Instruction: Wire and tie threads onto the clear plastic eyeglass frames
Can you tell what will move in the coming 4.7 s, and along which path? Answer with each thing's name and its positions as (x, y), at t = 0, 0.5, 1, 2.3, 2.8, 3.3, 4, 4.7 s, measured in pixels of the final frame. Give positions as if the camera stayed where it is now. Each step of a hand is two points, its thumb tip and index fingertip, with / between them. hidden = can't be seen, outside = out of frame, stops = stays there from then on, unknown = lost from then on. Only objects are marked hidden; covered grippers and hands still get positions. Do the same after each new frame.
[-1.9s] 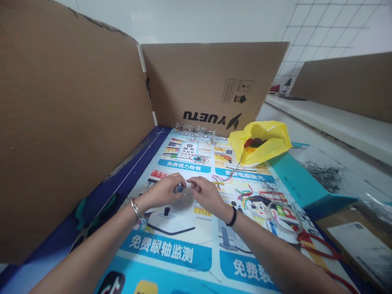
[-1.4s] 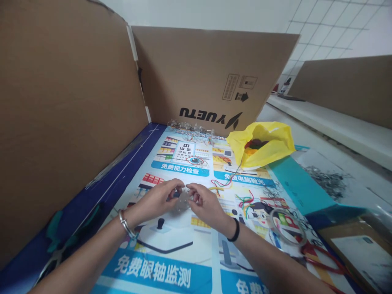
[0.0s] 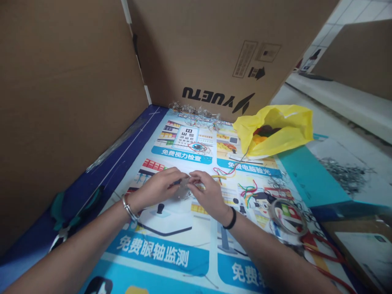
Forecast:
small clear plastic piece: (183, 188) (184, 182) (170, 164) (189, 135) hidden hidden hidden hidden
left hand: (177, 184)/(190, 180) (176, 179)/(185, 174) (164, 164)/(165, 158) (187, 136)/(186, 132) (186, 142)/(185, 135) (185, 146)/(185, 143) (184, 152)/(185, 149) (178, 143)/(176, 145)
right hand: (190, 184)/(190, 173) (192, 185)/(190, 178) (187, 192)/(181, 189) (187, 188)/(189, 186) stops

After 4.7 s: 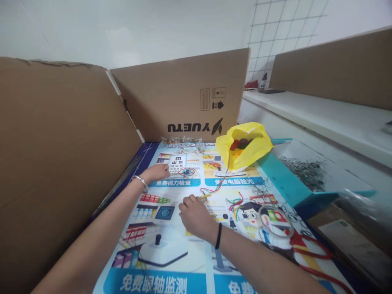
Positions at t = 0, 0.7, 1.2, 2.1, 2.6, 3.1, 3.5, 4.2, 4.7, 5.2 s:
bunch of red, green and yellow threads: (235, 204) (235, 204) (235, 204) (235, 204) (235, 204) (238, 206) (240, 217) (238, 218) (230, 214) (223, 218)
left hand: (168, 174)/(166, 176) (172, 179)/(172, 176) (163, 170)/(163, 167) (127, 258)/(142, 249) unknown
right hand: (181, 214)/(182, 211) (181, 215)/(183, 212) (183, 213)/(182, 213) (195, 211)/(199, 211) (258, 215)/(260, 218) (248, 205)/(239, 203) (252, 216)/(249, 218) (247, 212)/(248, 218) (243, 217)/(240, 217) (231, 218)/(227, 220)

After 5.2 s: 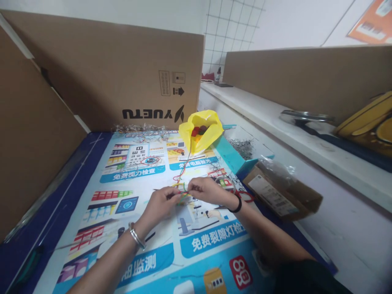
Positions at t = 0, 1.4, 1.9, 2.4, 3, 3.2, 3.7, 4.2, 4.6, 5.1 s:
bunch of red, green and yellow threads: (186, 194) (182, 191) (196, 189) (188, 192) (166, 194) (168, 194) (202, 185) (204, 183) (199, 188) (201, 188)
left hand: (181, 195)/(181, 196) (163, 188)/(163, 194) (159, 189)/(159, 194) (161, 190)/(162, 196) (159, 190)/(161, 196) (158, 193)/(161, 198) (166, 196)/(166, 201) (167, 199)/(169, 204) (186, 206)/(193, 195) (199, 204)/(199, 197)
right hand: (191, 192)/(189, 194) (198, 181)/(201, 182) (215, 182)/(213, 186) (203, 181)/(201, 183) (165, 193)/(165, 195) (167, 195)/(167, 201) (199, 177)/(193, 179) (212, 186)/(211, 187) (207, 189)/(207, 190) (211, 182)/(209, 183)

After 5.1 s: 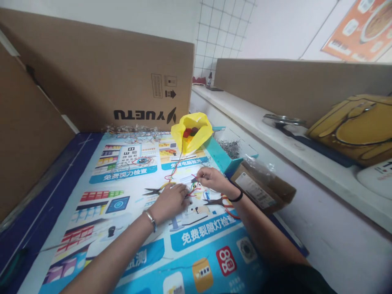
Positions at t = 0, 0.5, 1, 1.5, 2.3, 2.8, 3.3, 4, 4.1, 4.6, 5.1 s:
bunch of red, green and yellow threads: (192, 187) (187, 188) (186, 190) (183, 193) stops
thin wire strand: hidden hidden hidden (158, 173) (129, 158) (132, 159) (132, 160) (130, 155) (129, 154) (129, 156) (135, 157)
left hand: (189, 201)/(190, 194) (187, 181)/(187, 185) (178, 183)/(178, 187) (158, 174)/(158, 179) (106, 160)/(110, 162) (109, 159)/(113, 163) (111, 159)/(114, 162) (118, 158)/(122, 161) (118, 157)/(121, 158) (117, 158)/(120, 158) (126, 166)/(132, 158)
right hand: (200, 180)/(198, 181) (192, 182)/(190, 184) (192, 178)/(191, 182) (163, 177)/(158, 179) (151, 159)/(150, 160) (154, 160)/(151, 160) (152, 160)/(150, 161) (140, 153)/(137, 156) (139, 152)/(135, 155) (142, 156)/(138, 156) (145, 158)/(140, 160)

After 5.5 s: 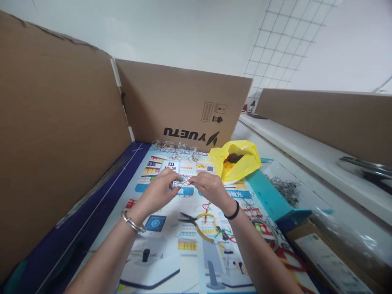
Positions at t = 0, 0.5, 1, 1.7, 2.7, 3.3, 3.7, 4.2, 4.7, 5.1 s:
small clear plastic piece: (184, 180) (182, 180) (181, 181) (183, 189) (183, 188) (185, 189) (185, 191) (186, 195) stops
thin wire strand: (186, 180) (186, 179) (184, 181) (185, 184) (185, 181) (187, 181) (186, 184) (187, 187) stops
left hand: (178, 186)/(183, 183) (176, 183)/(181, 179) (175, 182)/(180, 179) (176, 185)/(182, 182) (177, 185)/(181, 181) (178, 187)/(183, 179) (181, 189)/(182, 183) (182, 193)/(184, 185) (182, 193)/(184, 185) (185, 190)/(188, 186)
right hand: (193, 183)/(188, 183) (190, 182)/(188, 184) (189, 186)/(188, 185) (190, 192)/(185, 189) (189, 186)/(187, 184) (192, 184)/(191, 184) (191, 187)/(190, 186) (193, 189)/(190, 188) (193, 193)/(190, 192) (195, 193)/(191, 193)

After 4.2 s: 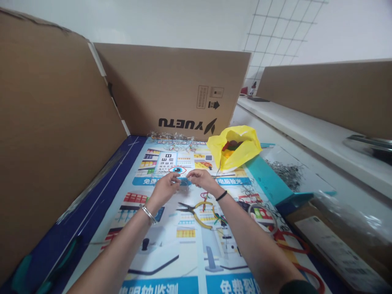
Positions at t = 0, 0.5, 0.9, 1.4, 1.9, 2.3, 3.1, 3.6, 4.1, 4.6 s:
small clear plastic piece: (183, 185) (183, 186) (185, 185) (187, 185) (187, 188) (186, 191) (192, 183) (189, 184) stops
left hand: (179, 184)/(181, 176) (179, 184)/(181, 176) (181, 180)/(184, 177) (181, 184)/(184, 185) (181, 185)/(183, 188) (181, 184)/(184, 188) (149, 168)/(152, 169) (154, 171)/(151, 172) (152, 169)/(159, 166) (157, 171)/(163, 170)

